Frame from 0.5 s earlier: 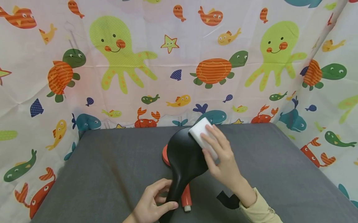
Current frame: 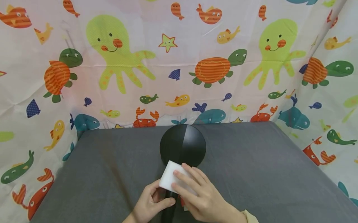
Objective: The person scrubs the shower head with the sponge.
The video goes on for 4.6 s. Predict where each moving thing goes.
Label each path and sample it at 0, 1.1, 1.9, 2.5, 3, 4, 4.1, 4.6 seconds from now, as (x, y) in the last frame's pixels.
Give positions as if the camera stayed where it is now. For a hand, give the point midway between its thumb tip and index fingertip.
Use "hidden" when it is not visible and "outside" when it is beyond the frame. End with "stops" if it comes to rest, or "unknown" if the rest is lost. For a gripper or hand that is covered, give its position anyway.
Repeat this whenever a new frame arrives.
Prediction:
black shower head: (181, 159) (180, 160) (176, 165) (184, 169) (179, 165) (191, 175) (191, 174) (186, 169)
white sponge: (174, 177) (180, 169) (191, 162) (212, 140) (206, 146) (206, 137) (209, 136) (217, 146)
left hand: (177, 187) (174, 191) (175, 192) (179, 195) (177, 192) (181, 199) (180, 198) (175, 191)
right hand: (181, 186) (184, 179) (196, 171) (215, 142) (207, 148) (216, 144) (217, 143) (220, 142)

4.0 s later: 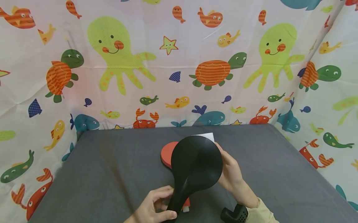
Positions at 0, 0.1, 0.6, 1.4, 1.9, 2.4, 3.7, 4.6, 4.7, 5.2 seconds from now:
black shower head: (191, 175) (191, 175) (187, 169) (186, 169) (187, 170) (182, 169) (183, 170) (179, 171) (180, 170) (189, 157)
white sponge: (207, 138) (210, 137) (217, 147) (215, 145) (215, 143) (203, 146) (208, 145) (191, 152) (196, 149) (175, 168)
left hand: (181, 199) (181, 199) (175, 192) (174, 190) (173, 191) (169, 187) (167, 184) stops
right hand: (216, 145) (217, 144) (220, 143) (218, 143) (218, 142) (204, 150) (208, 148) (192, 162) (195, 157) (180, 175)

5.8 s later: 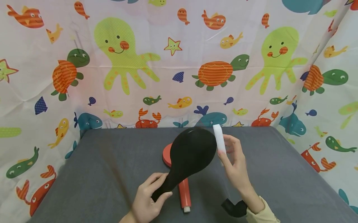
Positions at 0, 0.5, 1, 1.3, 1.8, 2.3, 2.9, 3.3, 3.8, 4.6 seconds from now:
black shower head: (187, 160) (184, 164) (175, 169) (178, 172) (182, 171) (177, 168) (177, 170) (184, 179) (181, 172) (181, 172)
white sponge: (219, 140) (206, 156) (184, 158) (181, 156) (202, 145) (190, 159) (188, 160) (189, 148) (194, 154) (195, 149)
left hand: (173, 182) (173, 181) (180, 192) (182, 194) (183, 193) (179, 188) (179, 189) (184, 198) (182, 193) (183, 194)
right hand: (220, 143) (203, 156) (185, 166) (182, 162) (201, 150) (190, 163) (189, 164) (190, 155) (194, 160) (196, 154)

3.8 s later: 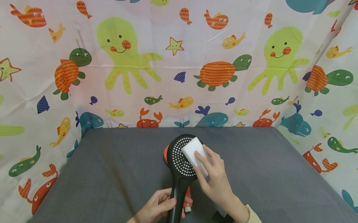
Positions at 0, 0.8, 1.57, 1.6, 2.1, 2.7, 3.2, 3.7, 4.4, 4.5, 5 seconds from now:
black shower head: (182, 172) (183, 172) (173, 157) (171, 157) (160, 155) (153, 152) (165, 155) (158, 155) (156, 156) (157, 157) (167, 162)
white sponge: (195, 154) (197, 149) (176, 180) (175, 181) (174, 180) (177, 202) (176, 167) (173, 208) (177, 198) (179, 199) (186, 165)
left hand: (183, 193) (184, 194) (174, 186) (174, 185) (170, 180) (163, 176) (172, 182) (166, 174) (166, 173) (166, 173) (173, 181)
right hand: (196, 160) (197, 154) (179, 187) (179, 189) (176, 187) (180, 206) (177, 176) (175, 213) (180, 202) (181, 202) (186, 165)

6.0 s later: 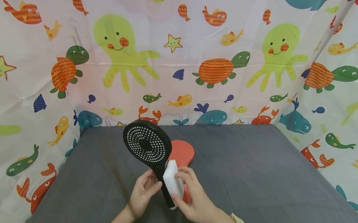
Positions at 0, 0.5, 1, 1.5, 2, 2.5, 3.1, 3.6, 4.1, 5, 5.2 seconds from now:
white sponge: (173, 180) (175, 181) (170, 179) (171, 190) (170, 166) (166, 197) (162, 188) (168, 165) (167, 195) (165, 206) (168, 185)
left hand: (166, 173) (168, 174) (167, 174) (164, 175) (170, 180) (160, 166) (160, 167) (164, 172) (163, 170) (157, 167) (160, 172)
right hand: (174, 183) (177, 185) (172, 184) (173, 196) (172, 175) (169, 201) (166, 194) (170, 172) (170, 201) (168, 209) (171, 190)

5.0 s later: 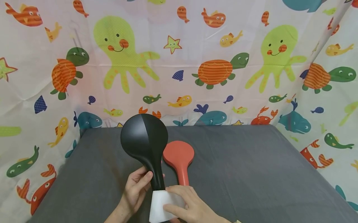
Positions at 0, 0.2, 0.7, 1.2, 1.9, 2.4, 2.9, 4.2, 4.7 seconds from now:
black shower head: (150, 154) (151, 155) (155, 157) (166, 164) (162, 161) (140, 152) (146, 156) (145, 168) (143, 169)
white sponge: (165, 206) (168, 185) (171, 191) (187, 165) (180, 180) (169, 191) (159, 206) (207, 183) (206, 186)
left hand: (157, 167) (160, 173) (160, 173) (170, 184) (165, 181) (150, 167) (154, 168) (147, 173) (146, 173)
right hand: (167, 210) (171, 191) (171, 189) (187, 163) (180, 175) (171, 193) (162, 213) (206, 182) (203, 187)

